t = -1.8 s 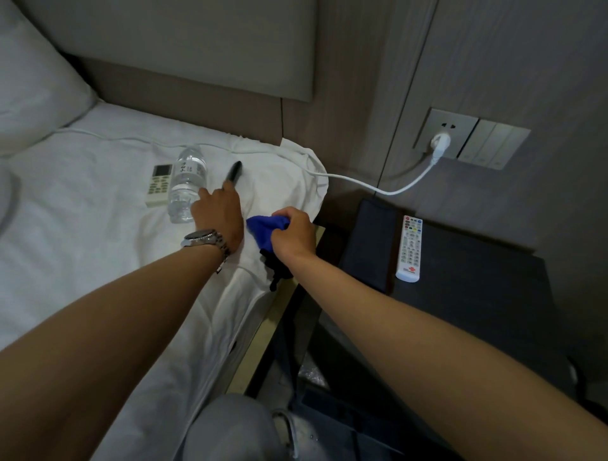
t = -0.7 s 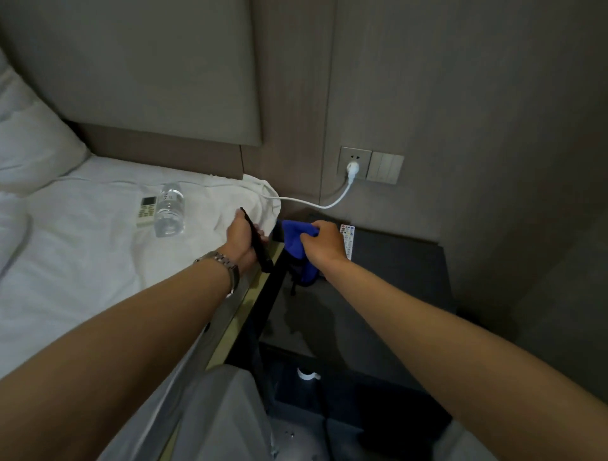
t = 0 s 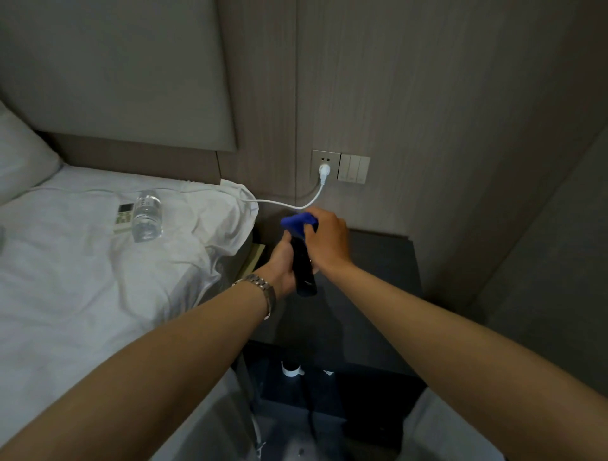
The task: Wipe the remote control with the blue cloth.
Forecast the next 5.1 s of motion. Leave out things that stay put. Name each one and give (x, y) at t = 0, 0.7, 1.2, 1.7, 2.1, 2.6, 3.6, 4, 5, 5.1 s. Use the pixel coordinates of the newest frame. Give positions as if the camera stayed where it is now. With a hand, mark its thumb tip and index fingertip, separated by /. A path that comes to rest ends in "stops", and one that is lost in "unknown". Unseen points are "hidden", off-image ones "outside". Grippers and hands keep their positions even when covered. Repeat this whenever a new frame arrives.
black remote control: (301, 261) (299, 266) (282, 261) (267, 266) (278, 283) (309, 289) (283, 277) (291, 289) (349, 254) (350, 248)
blue and dark gray cloth: (299, 226) (287, 238) (281, 246) (291, 285) (317, 270) (307, 256) (294, 299) (316, 331) (353, 291) (354, 282)
left hand: (292, 230)/(316, 238) (268, 225)/(294, 235) (267, 220)/(280, 223) (257, 241)/(275, 251) (284, 259)/(287, 265) (312, 269)/(333, 273) (276, 269)/(302, 270) (286, 271)/(299, 278) (331, 267)/(330, 257) (327, 258)/(327, 248)
right hand: (308, 223)/(299, 214) (291, 246)/(277, 243) (289, 256)/(274, 241) (296, 281)/(280, 274) (333, 264)/(318, 259) (318, 259)/(311, 244) (301, 310)/(292, 290) (325, 323)/(312, 326) (347, 265)/(349, 271) (346, 258)/(350, 263)

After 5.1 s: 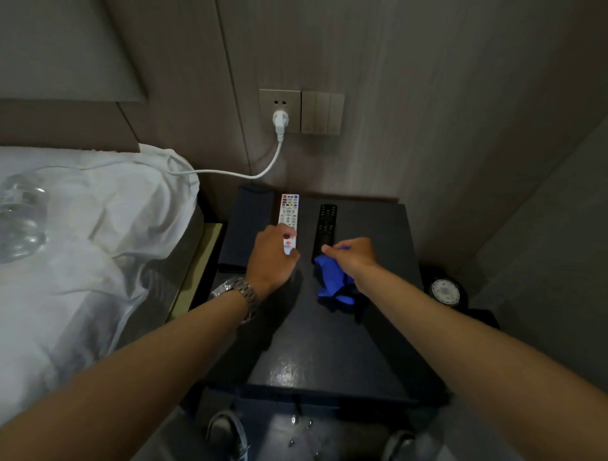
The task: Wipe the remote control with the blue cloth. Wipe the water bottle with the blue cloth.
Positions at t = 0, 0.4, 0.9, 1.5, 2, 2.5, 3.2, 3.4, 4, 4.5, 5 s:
black remote control: (325, 231) (310, 216) (305, 210) (305, 215) stops
blue and dark gray cloth: (333, 278) (321, 258) (316, 253) (324, 243) (269, 266) (127, 292) (87, 279) (97, 285) (188, 286) (342, 296) (366, 287)
clear plastic water bottle: (19, 218) (19, 218) (19, 218) (19, 218) (19, 218) (19, 218) (24, 214) (34, 226) (142, 221) (309, 208) (328, 217)
left hand: (294, 250)/(293, 236) (298, 224)/(294, 202) (299, 225)/(297, 207) (286, 218)/(280, 202) (216, 228)/(214, 231) (59, 233)/(56, 222) (33, 222)/outside (29, 224)/(38, 248) (105, 240)/(138, 249) (303, 264)/(300, 244) (345, 264)/(339, 232)
right hand: (321, 246)/(327, 252) (308, 229)/(316, 233) (305, 221)/(311, 227) (317, 210)/(322, 222) (252, 228)/(259, 239) (95, 252)/(112, 266) (52, 234)/(57, 250) (66, 233)/(59, 254) (132, 235)/(152, 255) (308, 255)/(312, 252) (338, 257)/(347, 236)

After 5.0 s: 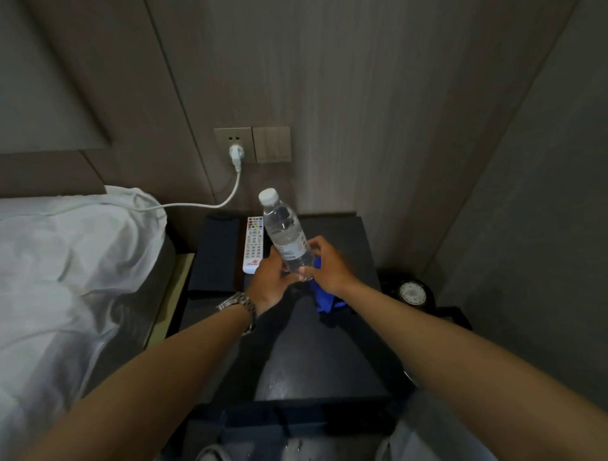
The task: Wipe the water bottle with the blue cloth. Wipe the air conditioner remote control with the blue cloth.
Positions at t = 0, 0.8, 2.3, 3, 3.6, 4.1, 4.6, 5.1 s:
blue and dark gray cloth: (326, 295) (330, 260) (316, 260) (158, 284) (48, 323) (54, 324) (66, 316) (150, 301)
clear plastic water bottle: (287, 236) (310, 212) (311, 196) stops
white air conditioner remote: outside outside outside outside outside outside (17, 290) (108, 296)
left hand: (305, 276)/(297, 248) (315, 239)/(305, 222) (285, 231)/(276, 216) (91, 260)/(85, 262) outside outside (45, 299)/outside (133, 320)/(129, 304)
right hand: (298, 270)/(304, 251) (312, 237)/(316, 223) (293, 229)/(300, 228) (123, 255)/(131, 259) outside/(2, 303) (0, 298)/(11, 301) (47, 306)/(50, 281) (150, 294)/(148, 270)

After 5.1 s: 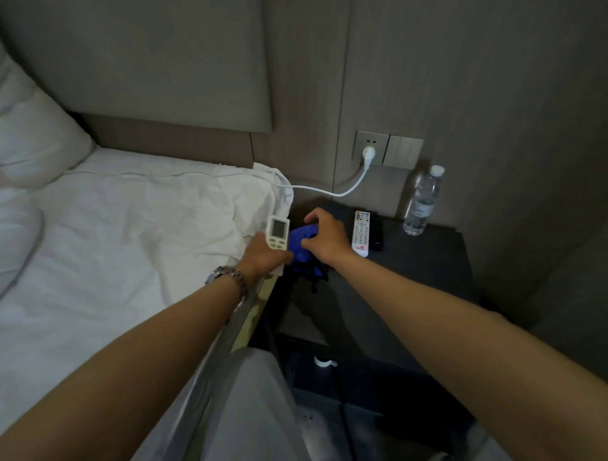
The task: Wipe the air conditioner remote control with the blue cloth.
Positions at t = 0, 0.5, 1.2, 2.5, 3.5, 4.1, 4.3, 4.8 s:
blue and dark gray cloth: (304, 249) (377, 229) (348, 240) (376, 275) (358, 266) (376, 314) (382, 309) (401, 297)
white air conditioner remote: (276, 238) (365, 272) (351, 250) (335, 255) (345, 251) (362, 254) (375, 253) (402, 252)
left hand: (293, 258)/(284, 249) (348, 260)/(370, 267) (350, 240)/(364, 242) (347, 255)/(330, 251) (346, 236)/(360, 248) (363, 242)/(352, 234) (371, 251)/(365, 238) (374, 262)/(374, 244)
right hand: (306, 244)/(307, 226) (389, 231)/(388, 208) (357, 257)/(344, 238) (385, 267)/(375, 258) (356, 258)/(347, 245) (372, 268)/(366, 277) (377, 259)/(373, 265) (406, 262)/(401, 263)

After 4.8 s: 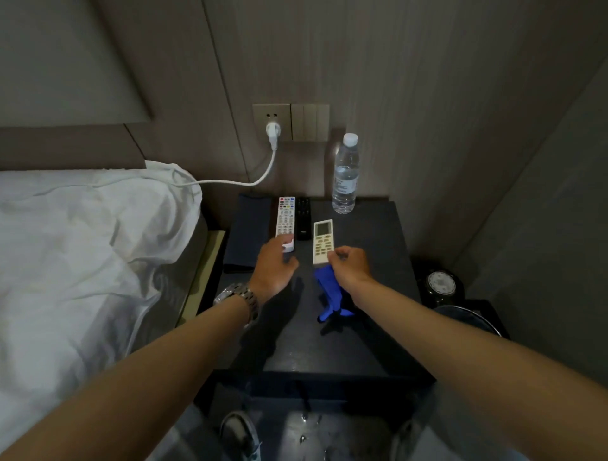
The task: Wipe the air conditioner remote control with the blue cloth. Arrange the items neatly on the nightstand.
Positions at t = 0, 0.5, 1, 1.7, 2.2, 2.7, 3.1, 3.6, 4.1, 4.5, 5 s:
blue and dark gray cloth: (332, 293) (329, 264) (327, 258) (326, 260) (337, 253) (343, 269) (346, 305) (339, 309) (332, 300) (308, 288) (322, 278)
white air conditioner remote: (323, 242) (321, 220) (319, 212) stops
left hand: (295, 260)/(293, 238) (316, 234)/(312, 210) (311, 230)/(312, 214) (312, 229)/(313, 213) (334, 235)/(335, 222) (334, 253)/(340, 245) (329, 247)/(331, 250) (329, 266)/(324, 268) (294, 258)/(303, 263) (279, 235)/(300, 243) (291, 212)/(314, 212)
right hand: (331, 251)/(327, 253) (328, 227)/(326, 232) (324, 223)/(324, 223) (324, 221)/(324, 221) (348, 224)/(341, 230) (341, 239)/(333, 243) (341, 292)/(342, 274) (334, 291)/(340, 286) (360, 301)/(361, 277) (372, 263)/(368, 261) (362, 318)/(340, 287)

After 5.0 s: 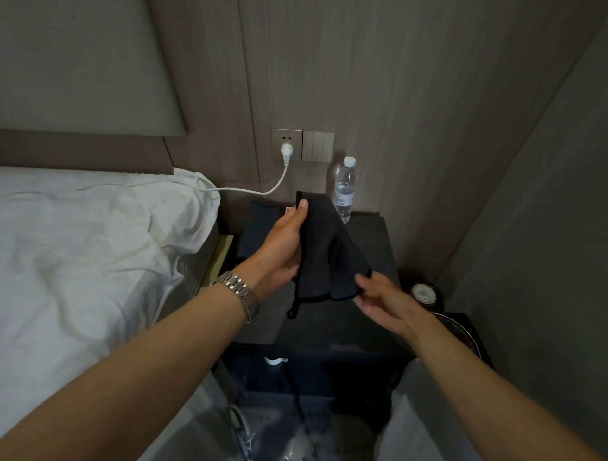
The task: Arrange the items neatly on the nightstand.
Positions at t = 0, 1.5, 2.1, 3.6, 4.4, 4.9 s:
blue and dark gray cloth: (327, 255) (328, 261) (316, 289) (347, 275) (353, 269) (363, 274)
left hand: (308, 203)/(323, 207) (284, 238)/(287, 238) (332, 232)/(339, 228) (334, 261)/(318, 233) (329, 255)/(330, 256) (347, 274)/(333, 256)
right hand: (355, 281)/(338, 267) (394, 257)/(391, 251) (332, 289)/(322, 283) (379, 251)/(381, 238) (378, 248)/(376, 249) (385, 254)/(378, 245)

